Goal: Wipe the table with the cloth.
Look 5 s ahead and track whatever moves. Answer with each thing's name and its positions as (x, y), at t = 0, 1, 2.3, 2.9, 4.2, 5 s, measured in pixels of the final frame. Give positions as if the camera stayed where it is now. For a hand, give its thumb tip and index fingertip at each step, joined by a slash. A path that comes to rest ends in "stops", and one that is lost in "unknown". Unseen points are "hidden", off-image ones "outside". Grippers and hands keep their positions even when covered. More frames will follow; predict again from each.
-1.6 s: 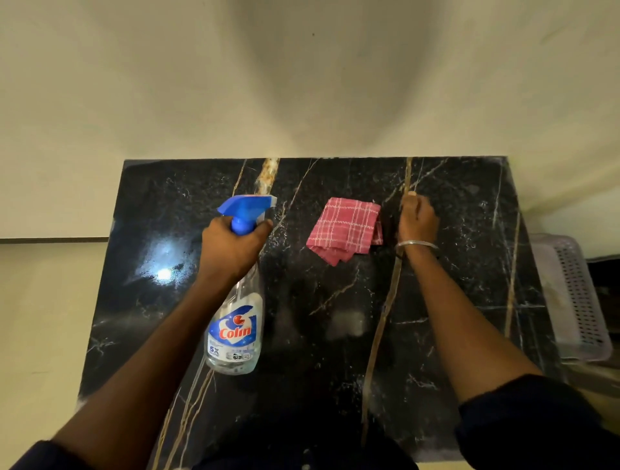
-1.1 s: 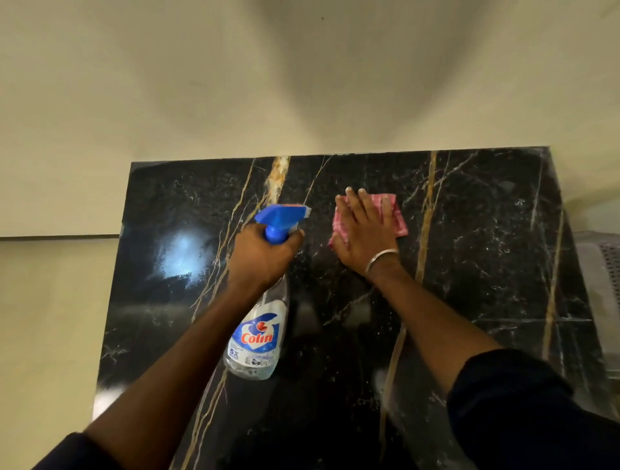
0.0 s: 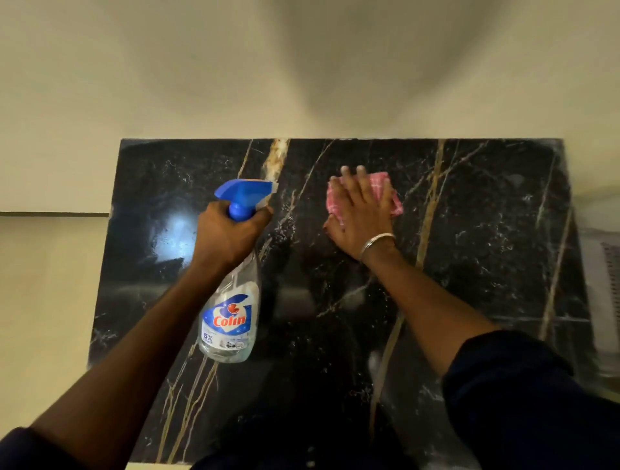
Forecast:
Colin spray bottle with blue nozzle: (235, 275) (314, 382) (324, 421) (342, 423) (362, 394) (378, 313)
pink checked cloth: (364, 199) (496, 294) (468, 337) (471, 350) (446, 329) (431, 200)
left hand: (266, 207)/(256, 219) (375, 306)/(359, 316) (391, 350)/(376, 349) (419, 363)/(400, 338) (413, 326)/(398, 318) (414, 244)/(402, 255)
right hand: (333, 218)/(340, 180) (462, 298)/(476, 266) (519, 333)/(471, 297) (532, 354)/(464, 301) (417, 341)/(431, 295) (406, 208)/(408, 173)

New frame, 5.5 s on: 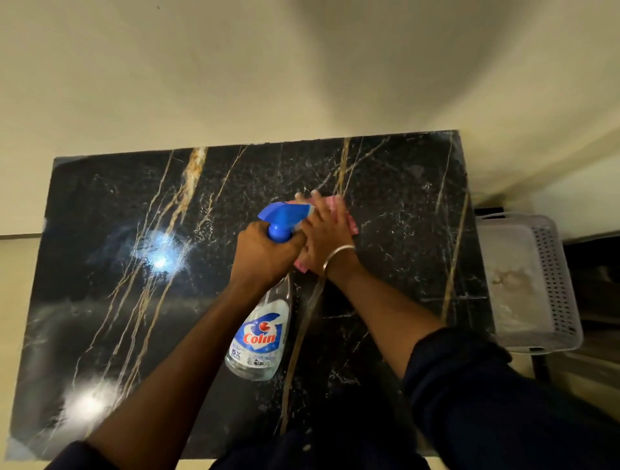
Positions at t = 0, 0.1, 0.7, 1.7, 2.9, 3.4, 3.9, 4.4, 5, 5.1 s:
Colin spray bottle with blue nozzle: (267, 296) (268, 293) (271, 311) (333, 257) (341, 258) (312, 264) (335, 269) (365, 315) (322, 333) (315, 333)
pink checked cloth: (325, 225) (350, 196) (341, 246) (427, 187) (444, 163) (358, 164) (447, 172) (471, 298) (440, 184) (437, 185)
left hand: (302, 229)/(291, 234) (304, 229)/(294, 234) (304, 245)/(296, 251) (376, 204)/(365, 200) (386, 203)/(378, 194) (349, 202)/(339, 200) (375, 211)/(366, 205) (421, 262)/(408, 260) (366, 269)/(354, 265) (358, 269)/(347, 263)
right hand: (297, 243)/(298, 217) (327, 205)/(330, 173) (313, 258)/(320, 226) (401, 194)/(413, 161) (430, 156)/(451, 142) (342, 183)/(345, 148) (438, 175)/(450, 151) (447, 303)/(460, 269) (419, 185)/(433, 156) (415, 187)/(429, 158)

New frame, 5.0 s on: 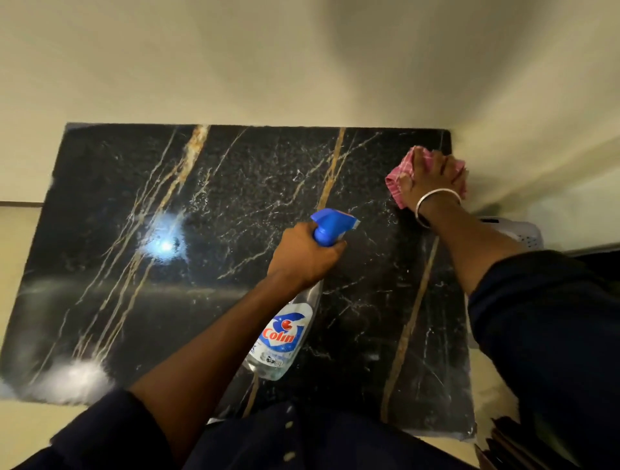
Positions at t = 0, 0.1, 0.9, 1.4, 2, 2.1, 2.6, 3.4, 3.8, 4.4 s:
Colin spray bottle with blue nozzle: (294, 298) (288, 297) (288, 318) (259, 333) (218, 360) (214, 364) (208, 372) (260, 360) (329, 359) (336, 290)
pink checked cloth: (426, 177) (423, 178) (436, 306) (328, 328) (379, 364) (341, 367) (391, 413) (355, 358) (445, 397) (429, 208)
left hand: (341, 241)/(331, 238) (334, 240)/(324, 235) (342, 266)/(328, 256) (316, 283)/(306, 276) (281, 324)/(274, 309) (280, 331)/(271, 319) (276, 347)/(273, 329) (333, 331)/(316, 329) (395, 331)/(388, 319) (386, 245)/(374, 241)
right hand: (406, 176)/(422, 151) (402, 178)/(417, 152) (420, 308)/(437, 280) (302, 344)/(309, 305) (357, 355)/(387, 334) (314, 364)/(343, 338) (367, 406)/(394, 383) (330, 362)/(344, 327) (419, 395)/(436, 361) (416, 213)/(422, 185)

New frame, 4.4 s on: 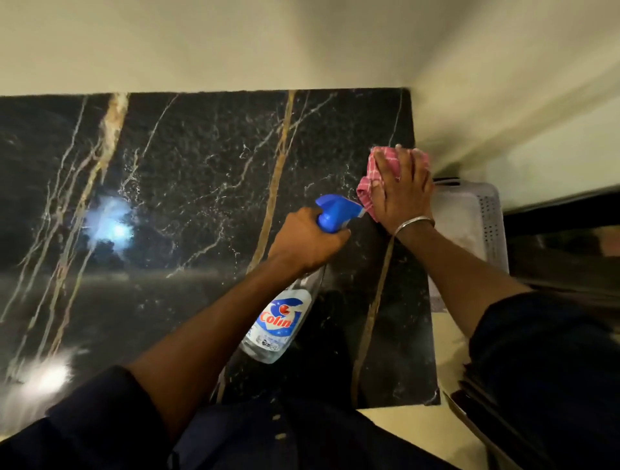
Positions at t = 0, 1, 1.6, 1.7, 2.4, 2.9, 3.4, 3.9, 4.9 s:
Colin spray bottle with blue nozzle: (294, 282) (177, 344) (120, 378) (111, 377) (90, 366) (89, 388) (120, 398) (140, 405) (143, 384)
pink checked cloth: (390, 179) (287, 274) (280, 265) (283, 262) (285, 294) (269, 296) (269, 308) (294, 299) (274, 283)
left hand: (345, 229)/(332, 226) (215, 254)/(199, 271) (161, 280)/(143, 295) (151, 280)/(136, 292) (139, 273)/(126, 276) (153, 304)/(138, 305) (181, 315)/(170, 303) (210, 317)/(194, 316) (199, 296)/(184, 290)
right hand: (378, 186)/(383, 155) (298, 252)/(284, 244) (242, 284)/(273, 246) (247, 280)/(273, 246) (321, 268)/(289, 261) (294, 298)/(278, 266) (291, 336)/(295, 258) (321, 305)/(311, 256) (299, 281)/(283, 248)

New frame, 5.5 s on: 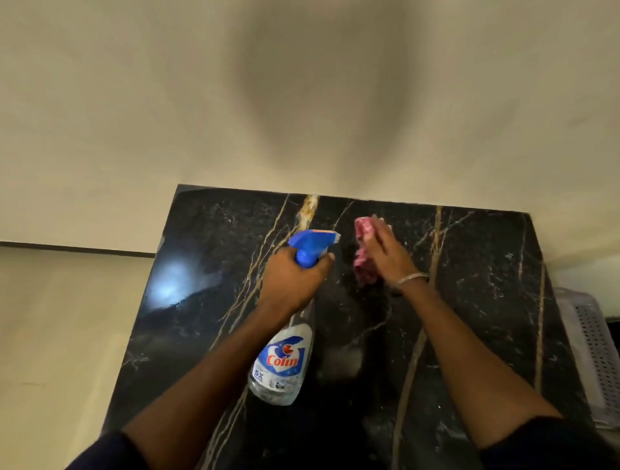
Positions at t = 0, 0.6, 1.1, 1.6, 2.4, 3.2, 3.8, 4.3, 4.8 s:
Colin spray bottle with blue nozzle: (292, 320) (218, 272) (220, 268) (222, 264) (383, 283) (492, 343) (517, 420) (528, 456) outside
pink checked cloth: (366, 250) (262, 204) (239, 200) (217, 195) (429, 221) (537, 265) (574, 357) (598, 453) outside
left hand: (328, 256)/(321, 260) (242, 217)/(235, 231) unknown
right hand: (365, 233)/(374, 220) (254, 216)/(261, 194) unknown

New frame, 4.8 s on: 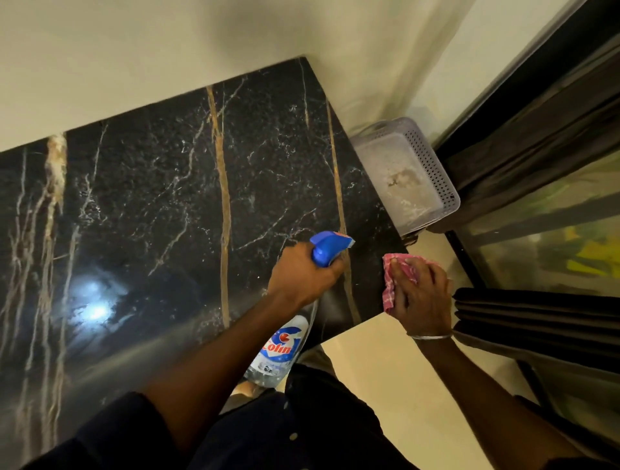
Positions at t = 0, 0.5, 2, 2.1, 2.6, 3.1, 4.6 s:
Colin spray bottle with blue nozzle: (294, 312) (218, 369) outside outside outside outside outside
pink checked cloth: (407, 281) (316, 326) outside outside outside outside (176, 152)
left hand: (338, 259)/(328, 249) (259, 307)/(246, 303) outside outside outside outside outside
right hand: (395, 286)/(398, 261) (311, 329)/(314, 300) outside outside outside outside (167, 154)/(157, 138)

